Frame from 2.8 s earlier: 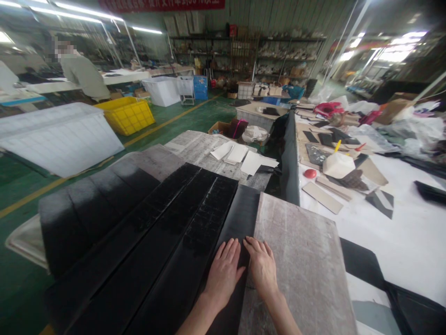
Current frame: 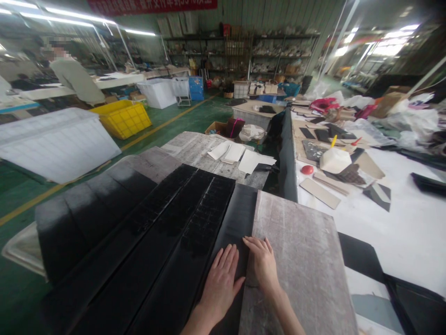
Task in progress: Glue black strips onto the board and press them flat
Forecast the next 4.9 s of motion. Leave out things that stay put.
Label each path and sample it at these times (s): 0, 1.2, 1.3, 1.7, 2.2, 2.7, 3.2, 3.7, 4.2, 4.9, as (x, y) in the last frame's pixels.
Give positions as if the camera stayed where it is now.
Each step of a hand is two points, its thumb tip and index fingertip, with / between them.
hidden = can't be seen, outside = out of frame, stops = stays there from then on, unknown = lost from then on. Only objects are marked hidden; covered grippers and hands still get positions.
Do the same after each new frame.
left hand: (239, 276)/(240, 252) (242, 268)/(241, 243) (243, 268)/(241, 243) (241, 269)/(240, 246) (240, 271)/(241, 250) (239, 272)/(239, 252) (233, 278)/(238, 258) (232, 278)/(237, 260) stops
right hand: (257, 249)/(245, 237) (256, 254)/(246, 241) (257, 253)/(246, 240) (254, 255)/(242, 242) (255, 255)/(242, 242) (258, 257)/(248, 244) (253, 261)/(241, 248) (253, 261)/(241, 249) (257, 260)/(244, 250) (255, 264)/(239, 254)

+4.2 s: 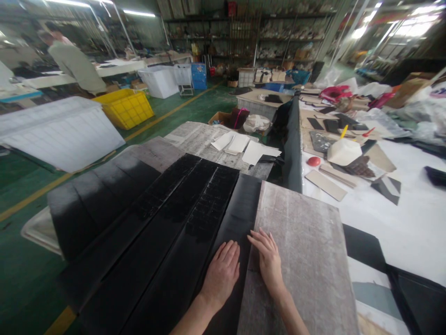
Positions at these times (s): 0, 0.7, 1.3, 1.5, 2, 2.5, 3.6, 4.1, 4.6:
left hand: (235, 262)/(240, 247) (234, 263)/(240, 248) (237, 267)/(241, 247) (237, 270)/(240, 249) (236, 274)/(239, 253) (236, 275)/(240, 254) (235, 277)/(239, 255) stops
right hand: (260, 247)/(247, 237) (258, 250)/(243, 240) (257, 250)/(243, 240) (258, 251)/(243, 241) (257, 251)/(243, 242) (258, 247)/(246, 242) (256, 251)/(243, 244) (261, 248)/(250, 240) (254, 261)/(241, 249)

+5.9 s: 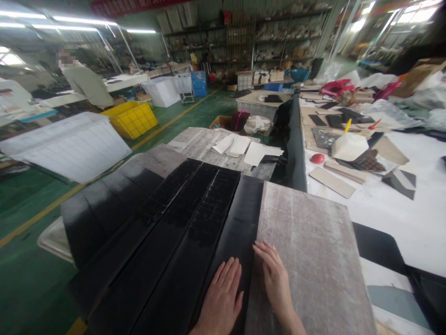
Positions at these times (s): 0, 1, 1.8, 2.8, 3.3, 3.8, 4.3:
left hand: (236, 289)/(242, 266) (234, 292)/(238, 273) (234, 308)/(236, 284) (233, 310)/(235, 279) (233, 311)/(236, 280) (232, 305)/(236, 280) (232, 310)/(237, 282)
right hand: (262, 260)/(249, 250) (250, 268)/(239, 253) unknown

